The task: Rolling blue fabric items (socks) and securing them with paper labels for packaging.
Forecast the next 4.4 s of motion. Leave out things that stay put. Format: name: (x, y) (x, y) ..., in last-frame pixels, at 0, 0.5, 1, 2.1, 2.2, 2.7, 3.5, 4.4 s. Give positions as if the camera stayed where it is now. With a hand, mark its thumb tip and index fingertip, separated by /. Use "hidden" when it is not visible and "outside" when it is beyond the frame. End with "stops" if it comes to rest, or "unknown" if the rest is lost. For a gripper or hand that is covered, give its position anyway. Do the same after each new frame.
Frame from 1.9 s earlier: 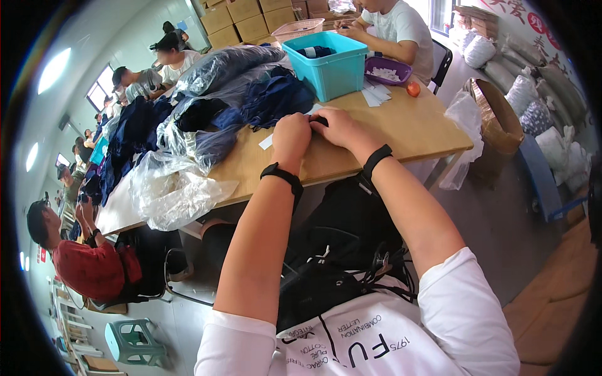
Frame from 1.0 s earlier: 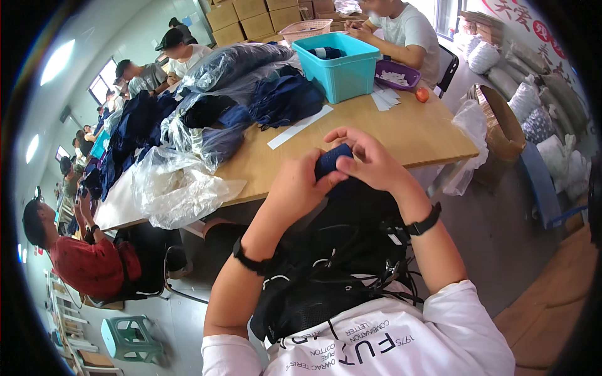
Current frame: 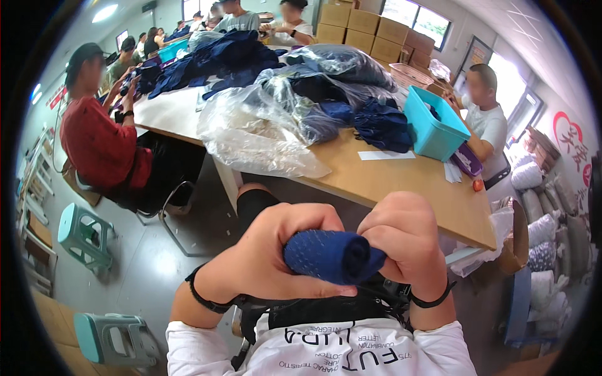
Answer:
rolled navy socks: (332, 257) (351, 242) (362, 244) (361, 211) (360, 211) (361, 193) (382, 217) (389, 200)
left hand: (349, 301)/(330, 258) (363, 292)/(366, 243) (363, 290)/(376, 256) (349, 238)/(356, 199) (350, 237)/(356, 198) (351, 215)/(342, 154) (386, 222)/(393, 176) (390, 221)/(387, 165)
right hand: (352, 268)/(368, 242) (349, 241)/(360, 225) (349, 278)/(358, 253) (354, 234)/(364, 192) (353, 234)/(362, 191) (361, 218)/(355, 180) (368, 232)/(365, 195) (382, 224)/(376, 186)

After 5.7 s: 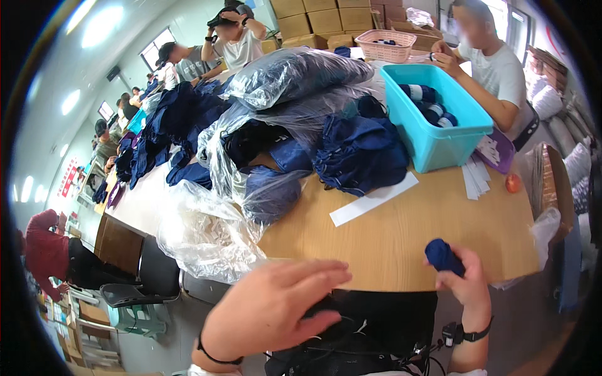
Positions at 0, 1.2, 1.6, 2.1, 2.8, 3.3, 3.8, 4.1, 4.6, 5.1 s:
rolled navy socks: (444, 258) (446, 263) (450, 264) (441, 255) (417, 285) (407, 288) (411, 290) (393, 288) (382, 294) (376, 284)
navy satin eye mask: hidden (272, 144) (311, 194) (347, 227) (382, 258) (379, 250) (372, 254) (377, 254) (363, 245) (354, 248)
left hand: (329, 316)/(346, 278) (256, 130)/(255, 121) (298, 185)/(260, 122) (353, 253)/(336, 227) (362, 279)/(371, 266) (370, 279)/(378, 260) (358, 276)/(368, 261) (354, 274)/(365, 257) (350, 267)/(363, 252) (335, 269)/(343, 258)
right hand: (440, 276)/(436, 245) (444, 284)/(435, 255) (446, 286)/(440, 254) (437, 273)/(434, 246) (414, 307)/(410, 274) (404, 305)/(397, 278) (404, 312)/(401, 279) (390, 308)/(385, 280) (377, 315)/(372, 287) (375, 305)/(365, 277)

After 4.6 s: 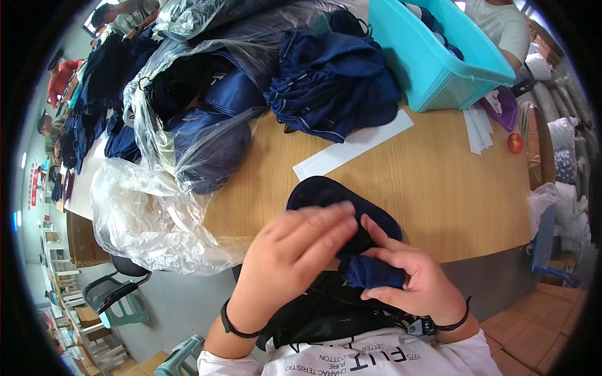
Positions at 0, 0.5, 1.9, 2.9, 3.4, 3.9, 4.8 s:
rolled navy socks: (373, 273) (366, 265) (365, 214) (362, 271) (357, 254) (351, 252) (348, 252)
navy satin eye mask: (346, 211) (335, 215) (348, 244) (347, 224) (336, 209) (335, 204) (341, 210)
left hand: (331, 243)/(349, 225) (311, 243)/(321, 231) (320, 256)/(333, 251) (322, 252)/(326, 243) (343, 280)/(325, 242) (336, 269)/(327, 245) (333, 272)/(341, 262)
right hand: (368, 299)/(360, 263) (366, 292)/(351, 255) (373, 237)/(349, 197) (369, 280)/(349, 251) (367, 262)/(347, 231) (357, 265)/(338, 238) (357, 266)/(358, 253)

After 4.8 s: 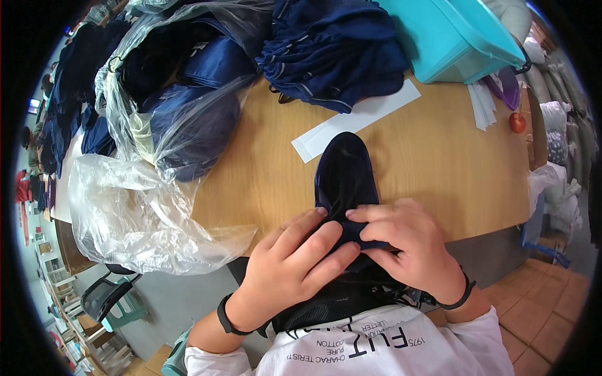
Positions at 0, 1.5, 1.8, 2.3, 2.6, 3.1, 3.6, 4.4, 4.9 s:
navy satin eye mask: (346, 188) (342, 188) (332, 191) (343, 206) (346, 211) (345, 212) (335, 205) (349, 203) (351, 200)
left hand: (340, 256)/(350, 246) (324, 210)/(331, 192) (336, 237)/(338, 214) (338, 248)/(339, 220) (337, 249)/(340, 222) (339, 251)/(337, 223) (337, 225)/(321, 200) (350, 215)/(330, 194) (347, 208)/(328, 190)
right hand: (366, 249)/(369, 237) (356, 211)/(365, 208) (348, 203)/(360, 204) (387, 185)/(385, 172) (348, 183)/(361, 167) (334, 184)/(330, 178) (327, 181)/(321, 181) (351, 196)/(344, 183) (353, 205)/(350, 188)

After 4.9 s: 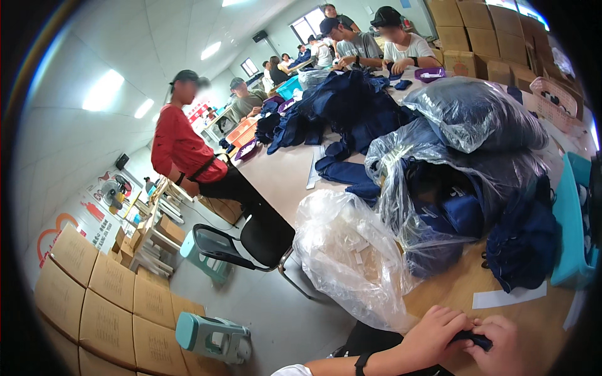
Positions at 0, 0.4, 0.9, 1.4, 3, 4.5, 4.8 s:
navy satin eye mask: (473, 339) (477, 344) (487, 336) (489, 341) hidden hidden hidden
white paper label strip: (509, 296) (509, 296) (509, 296) (509, 296) (509, 296) (575, 282) hidden
left hand: (467, 343)/(467, 327) (482, 339)/(480, 334) (486, 323)/(481, 323) (484, 357)/(496, 331) (492, 350)/(530, 285) unknown
right hand: (472, 343)/(478, 332) (488, 336)/(492, 334) (481, 344)/(497, 323) (485, 352)/(504, 334) unknown

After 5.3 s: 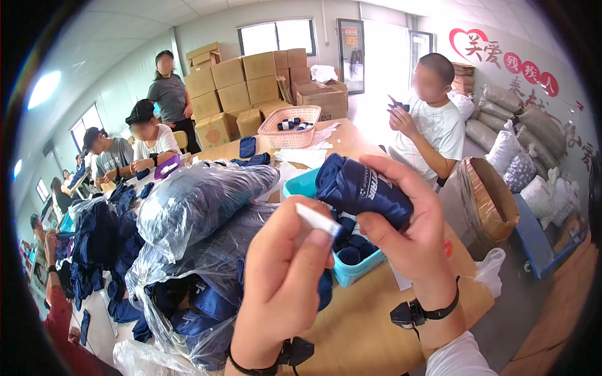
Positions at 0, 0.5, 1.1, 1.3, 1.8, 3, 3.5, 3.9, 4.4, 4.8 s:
navy satin eye mask: (363, 192) (358, 201) (360, 216) (354, 212) (361, 210) (342, 275) (339, 252) (346, 243) (337, 232) (346, 235)
white paper label strip: (318, 221) (339, 232) (353, 243) (347, 236) (353, 239) (338, 197) (325, 183) (404, 149) (399, 226) (369, 176)
left hand: (323, 232)/(333, 224) (360, 241)/(283, 201) (374, 242)/(342, 190) (365, 239)/(341, 185) (380, 235)/(345, 193) (332, 229)/(345, 235) (314, 213)/(335, 207) (354, 268)/(350, 213) (347, 246)/(340, 212) (351, 242)/(343, 215)
right hand: (359, 217)/(365, 159) (358, 233)/(360, 171) (364, 243)/(360, 177) (359, 242)/(353, 181) (386, 231)/(370, 184) (353, 309)/(347, 254) (343, 273)/(341, 234) (355, 252)/(353, 211) (353, 246)/(352, 186) (352, 246)/(349, 202)

